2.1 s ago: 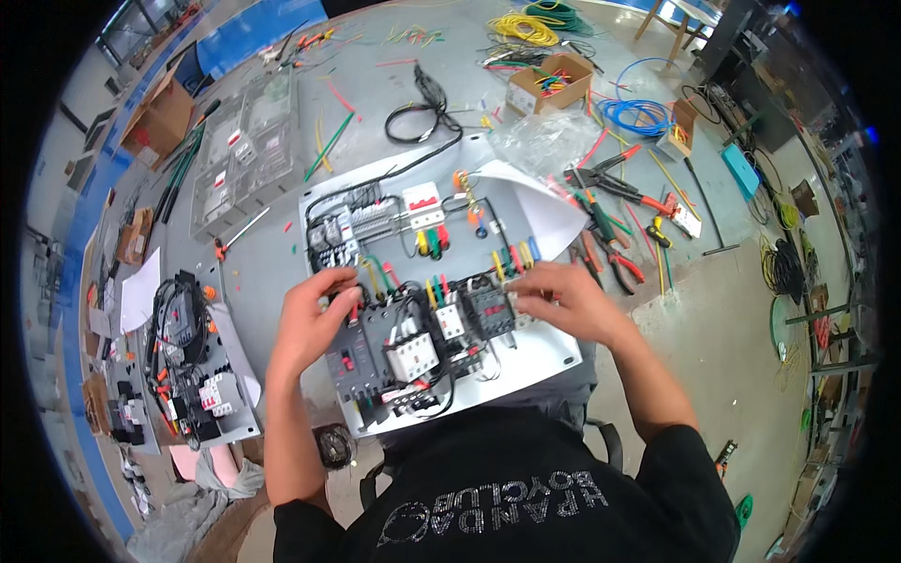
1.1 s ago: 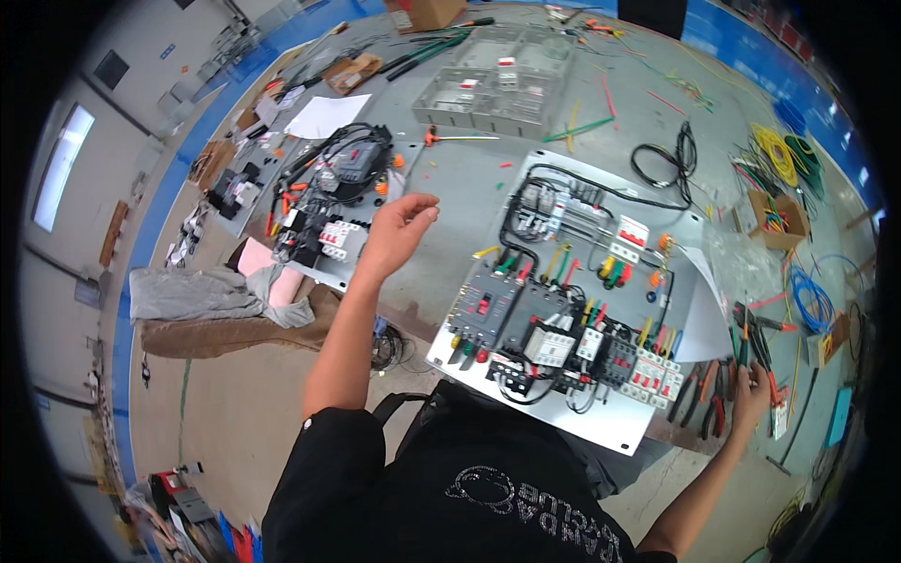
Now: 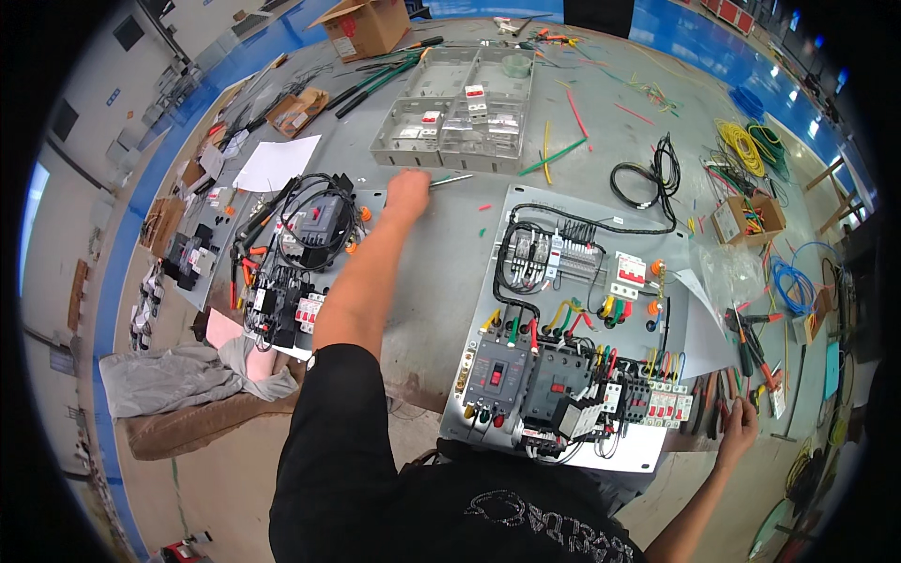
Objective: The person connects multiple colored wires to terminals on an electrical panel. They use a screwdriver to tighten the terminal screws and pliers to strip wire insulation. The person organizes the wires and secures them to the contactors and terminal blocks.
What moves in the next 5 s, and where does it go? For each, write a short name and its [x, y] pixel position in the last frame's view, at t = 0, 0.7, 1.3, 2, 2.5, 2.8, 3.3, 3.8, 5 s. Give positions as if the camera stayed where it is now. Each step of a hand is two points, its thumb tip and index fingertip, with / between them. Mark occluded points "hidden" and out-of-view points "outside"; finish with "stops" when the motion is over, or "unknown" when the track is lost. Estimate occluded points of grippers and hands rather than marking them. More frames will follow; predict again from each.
orange and black T-handle screwdriver: [434, 183] [653, 315] [715, 365] [636, 350] [606, 391] [620, 365] [597, 322] [627, 338] [617, 378]
yellow wire with lug: [559, 315] [566, 321] [573, 326] [570, 333] hidden hidden hidden hidden [562, 346]
green wire with lug: [570, 315] hidden hidden hidden hidden hidden hidden hidden [571, 347]
left hand: [419, 189]/[421, 181] [635, 258]/[641, 262] [598, 324]/[596, 330] [594, 333]/[589, 338] [583, 373]/[601, 375] [599, 375]/[599, 370] [621, 368]/[612, 371] [592, 377]/[602, 362] [577, 297]/[589, 300]
right hand: [739, 403]/[737, 399] [659, 362]/[668, 292] [716, 392]/[730, 367] [634, 392]/[641, 363] [604, 414]/[608, 364] [615, 416]/[611, 354] [536, 385]/[530, 284] [612, 396]/[633, 311] [588, 335]/[588, 347]

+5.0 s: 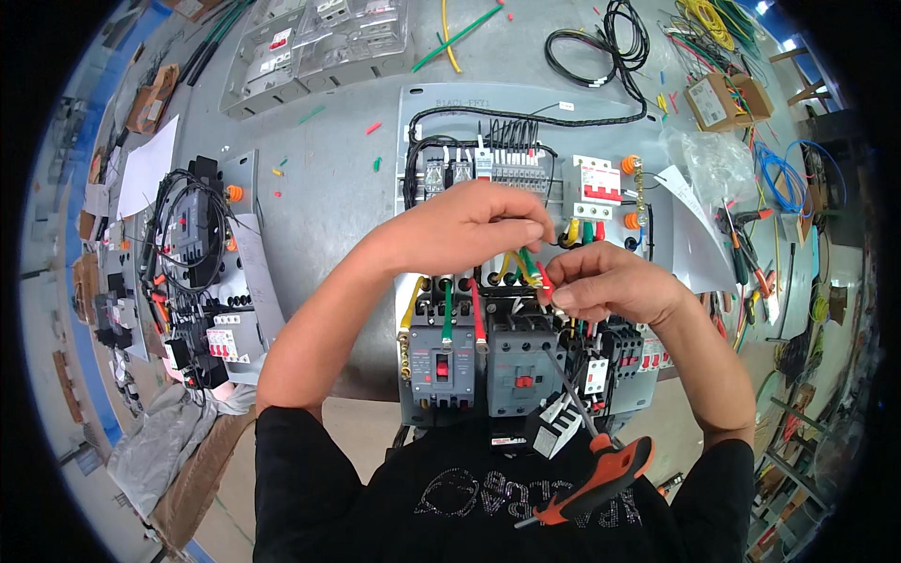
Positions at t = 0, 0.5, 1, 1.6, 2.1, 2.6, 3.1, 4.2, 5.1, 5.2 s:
red wire with lug: [543, 279] [558, 284] [571, 291] [574, 295] [580, 303] [556, 289] [560, 293] hidden [565, 294] [569, 299]
yellow wire with lug: [518, 262] [532, 268] [547, 282] [550, 282] [543, 276] [535, 270] [538, 269] [540, 289] [557, 273] [546, 272]
green wire with lug: [529, 262] [535, 262] hidden hidden hidden [542, 266] [542, 262] [553, 275] [565, 277] [559, 283]
left hand: [528, 242]/[545, 238] [529, 285]/[551, 267] [548, 291]/[559, 277] [557, 305]/[566, 290] [570, 314]/[569, 290] [524, 286]/[543, 265] [539, 280]/[536, 252] [529, 289]/[519, 277] [538, 282]/[553, 265] [532, 286]/[551, 268]
right hand: [553, 297]/[555, 305] [561, 272]/[554, 295] [586, 324]/[595, 305] [588, 324]/[596, 305] [597, 323]/[593, 308] [556, 305]/[558, 268] [566, 297]/[568, 282] [553, 307]/[556, 282] [571, 289]/[577, 276] [572, 299]/[581, 280]

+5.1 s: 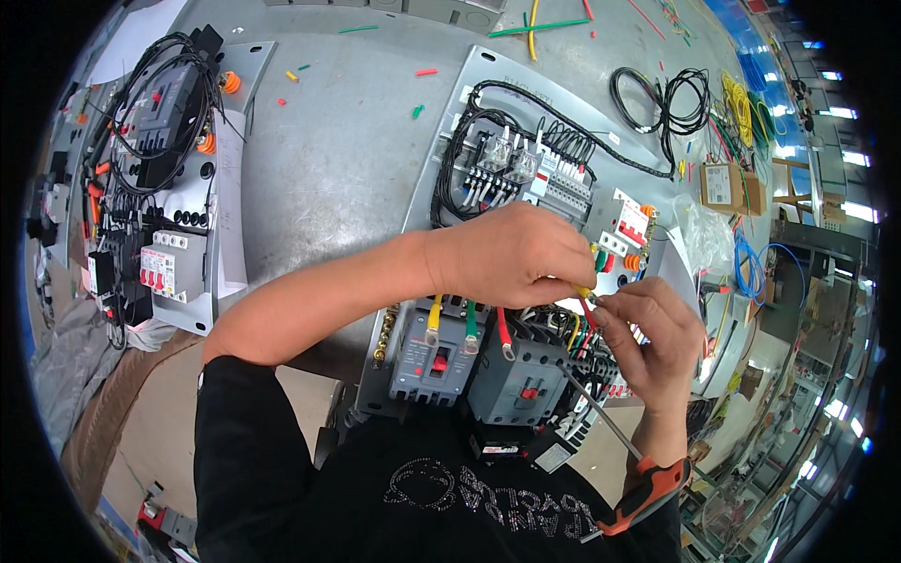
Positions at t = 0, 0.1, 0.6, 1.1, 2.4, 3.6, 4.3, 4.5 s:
red wire with lug: [588, 315] [592, 322] hidden hidden [550, 299] [546, 322] [550, 316] [551, 316]
yellow wire with lug: [583, 293] [574, 289] [571, 286] [549, 285] [537, 309] [524, 310] [532, 301] [532, 302]
green wire with lug: [593, 300] [586, 303] [569, 297] [558, 304] [535, 328] [520, 331] [528, 319] [529, 321]
left hand: [560, 296]/[582, 284] [556, 298]/[581, 288] [582, 273]/[575, 274] [571, 275]/[546, 268] [546, 274]/[542, 277] [551, 295]/[539, 286] stops
right hand: [597, 313]/[609, 303] [597, 322]/[608, 308] [565, 315]/[556, 311] [552, 308]/[554, 303] [538, 319]/[556, 307] [543, 335]/[551, 323] [546, 339]/[544, 327] [547, 340]/[544, 327]

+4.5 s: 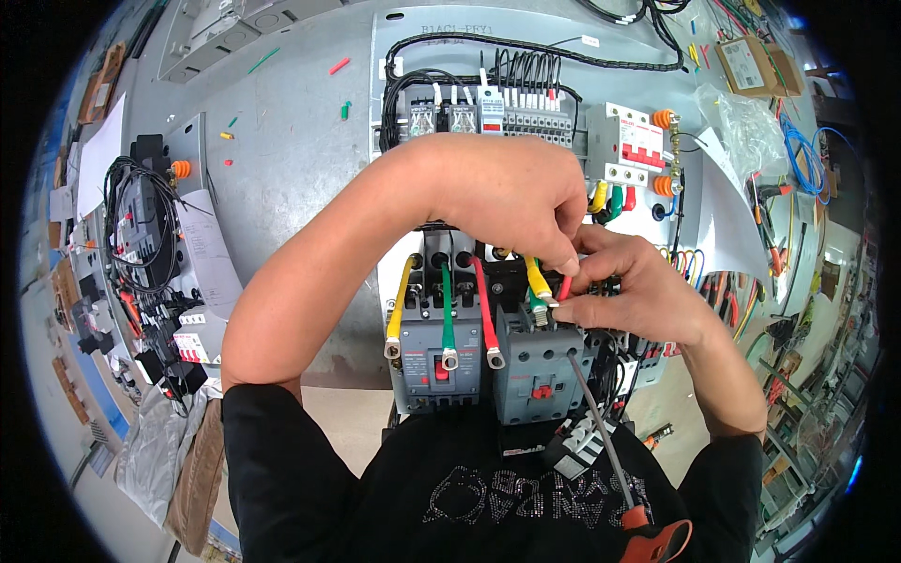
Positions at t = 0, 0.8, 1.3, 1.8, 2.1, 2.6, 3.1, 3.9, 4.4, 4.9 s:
orange and black T-handle screwdriver: [645, 535] [645, 535] [564, 548] [651, 527] [692, 486] [681, 506] [676, 505] [682, 499] [685, 499] [694, 490]
yellow wire with lug: [536, 277] [541, 276] [571, 239] [577, 239] [584, 235] [584, 235] [582, 235] [582, 234] [584, 237] hidden
green wire with lug: [536, 301] [542, 297] [580, 255] [589, 259] [598, 255] [597, 255] [595, 254] [597, 253] [601, 257] hidden
left hand: [561, 266]/[540, 249] [565, 259]/[539, 247] [604, 221]/[557, 247] [571, 289]/[567, 244] [574, 281]/[575, 241] stops
right hand: [565, 317]/[561, 301] [650, 358]/[658, 288] outside/[565, 553] [628, 547]/[666, 482] [652, 541]/[740, 424] outside/[698, 481] [648, 542]/[731, 424] outside/[701, 460] [654, 556]/[729, 445] outside/[706, 466]

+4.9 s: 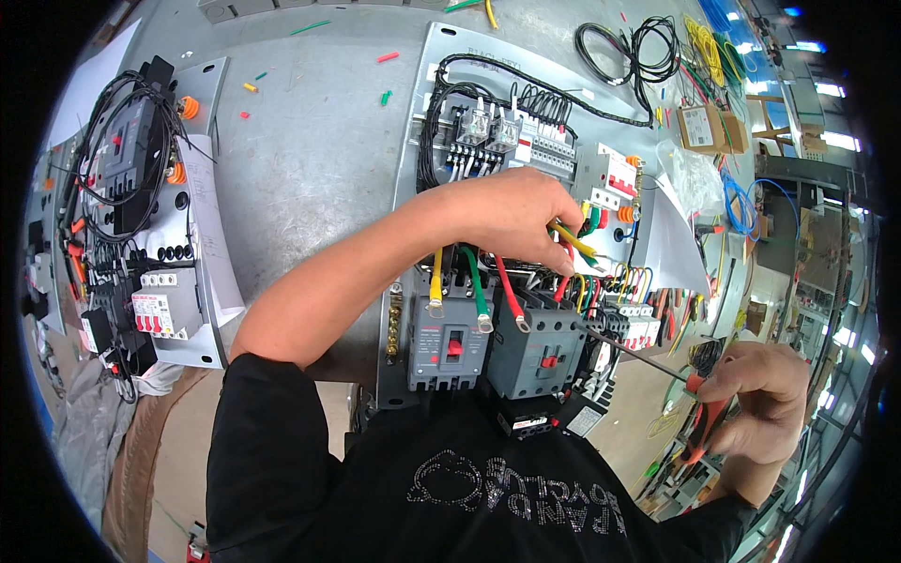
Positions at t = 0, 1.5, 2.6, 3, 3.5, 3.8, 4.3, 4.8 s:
green wire with lug: hidden [583, 254] [584, 252] [586, 255] [582, 254] [569, 258] stops
right hand: [701, 466]/[707, 379] [689, 454]/[724, 377] [713, 412]/[697, 367] [670, 488]/[705, 375] [700, 468]/[719, 332] [682, 459]/[717, 339] [672, 500]/[691, 394] [721, 415]/[707, 320]

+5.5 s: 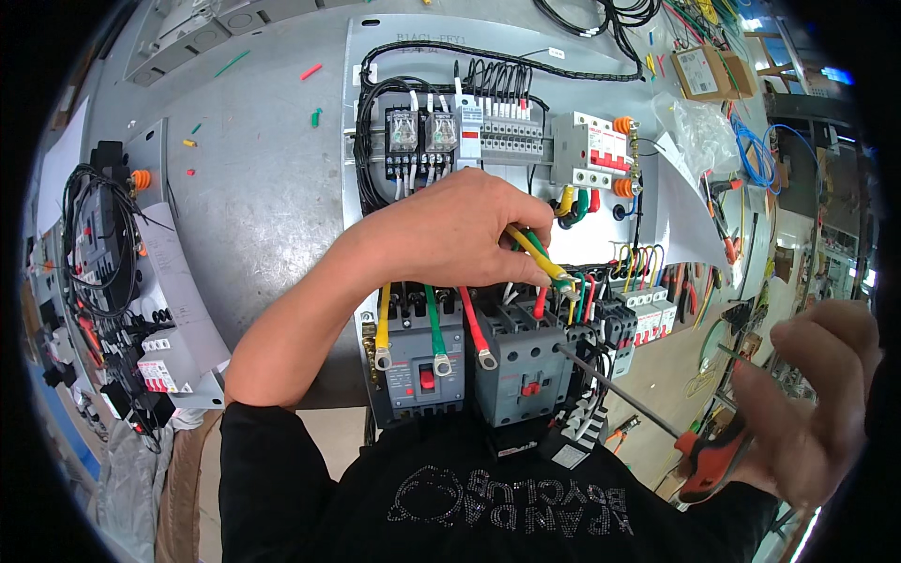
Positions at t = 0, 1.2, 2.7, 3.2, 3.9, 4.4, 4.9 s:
orange and black T-handle screwdriver: [703, 453] [687, 460] [680, 458] [685, 459] [699, 460] [695, 448] [664, 412]
yellow wire with lug: [536, 255] [535, 282] [527, 309] [542, 314] [543, 293] stops
green wire with lug: [539, 248] [536, 269] [530, 325] [544, 330] [551, 313] stops
left hand: [523, 273]/[525, 251] [520, 293]/[535, 265] [493, 316]/[532, 317] [498, 312]/[532, 317] [509, 297]/[540, 286] [512, 297]/[535, 290] [514, 294]/[534, 292]
right hand: [682, 469]/[738, 397] [676, 486]/[671, 478] [671, 488]/[653, 444] [668, 497]/[650, 438] [663, 518]/[665, 497] [656, 527]/[667, 483] [681, 523]/[680, 522]

